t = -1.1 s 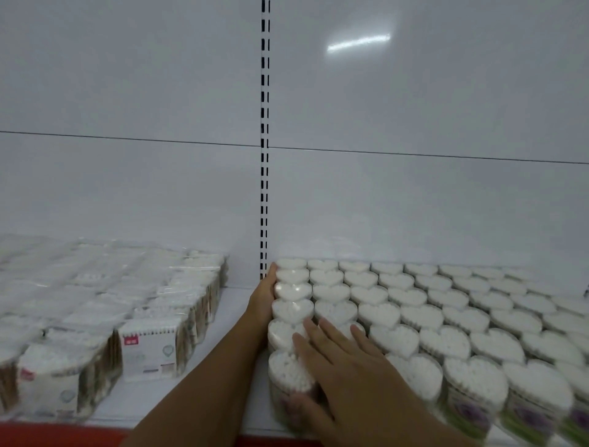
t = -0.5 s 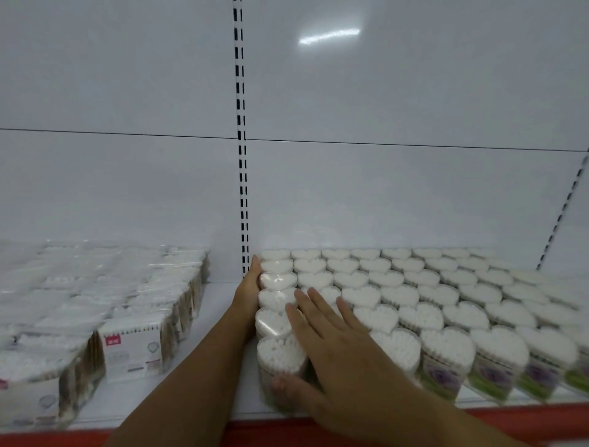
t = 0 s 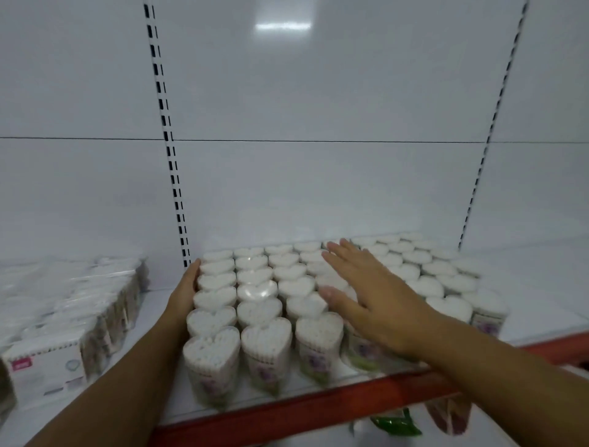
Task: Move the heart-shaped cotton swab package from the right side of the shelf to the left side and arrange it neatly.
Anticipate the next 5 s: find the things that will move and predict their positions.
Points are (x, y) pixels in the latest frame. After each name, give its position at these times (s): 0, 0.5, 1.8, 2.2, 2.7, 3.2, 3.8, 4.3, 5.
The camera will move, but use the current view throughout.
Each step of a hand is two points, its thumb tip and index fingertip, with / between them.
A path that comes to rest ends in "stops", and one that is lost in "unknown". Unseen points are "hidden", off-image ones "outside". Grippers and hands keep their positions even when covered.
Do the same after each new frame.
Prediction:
left hand: (207, 261)/(222, 265) (191, 254)/(197, 261) (383, 284)/(368, 260) (433, 264)/(414, 242) (471, 281)/(439, 255) (452, 254)/(423, 235) (131, 340)/(114, 297) outside outside/(41, 304)
right hand: (324, 288)/(318, 244) (414, 256)/(394, 242) (456, 246)/(437, 234) (455, 230)/(433, 245) (448, 229)/(425, 247) (455, 215)/(441, 220) (229, 330)/(217, 276) (57, 403)/(51, 322) (60, 384)/(76, 283)

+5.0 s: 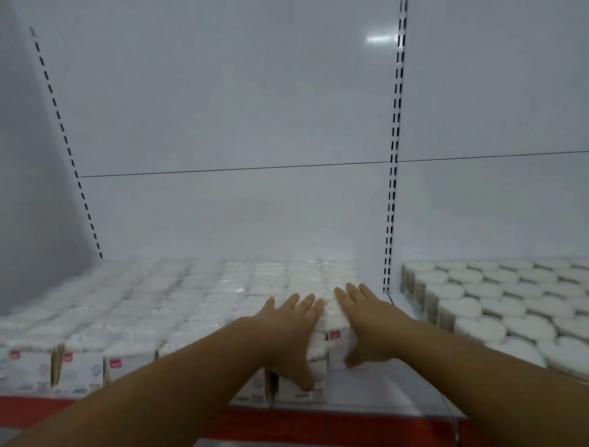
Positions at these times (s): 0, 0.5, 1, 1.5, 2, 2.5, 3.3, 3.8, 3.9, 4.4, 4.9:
left hand: (312, 382)/(324, 294) (322, 380)/(326, 297) (319, 378)/(323, 296) (300, 385)/(305, 280) (250, 371)/(260, 303) (245, 371)/(264, 301) (152, 366)/(184, 302) (63, 371)/(94, 269) (26, 366)/(66, 275) (0, 371)/(57, 294) (78, 269)/(79, 279)
right hand: (342, 361)/(335, 280) (342, 358)/(335, 279) (346, 361)/(336, 280) (300, 313)/(294, 269) (292, 381)/(282, 307) (272, 386)/(283, 302) (189, 384)/(194, 309) (55, 386)/(114, 293) (41, 379)/(90, 294) (30, 375)/(72, 302) outside

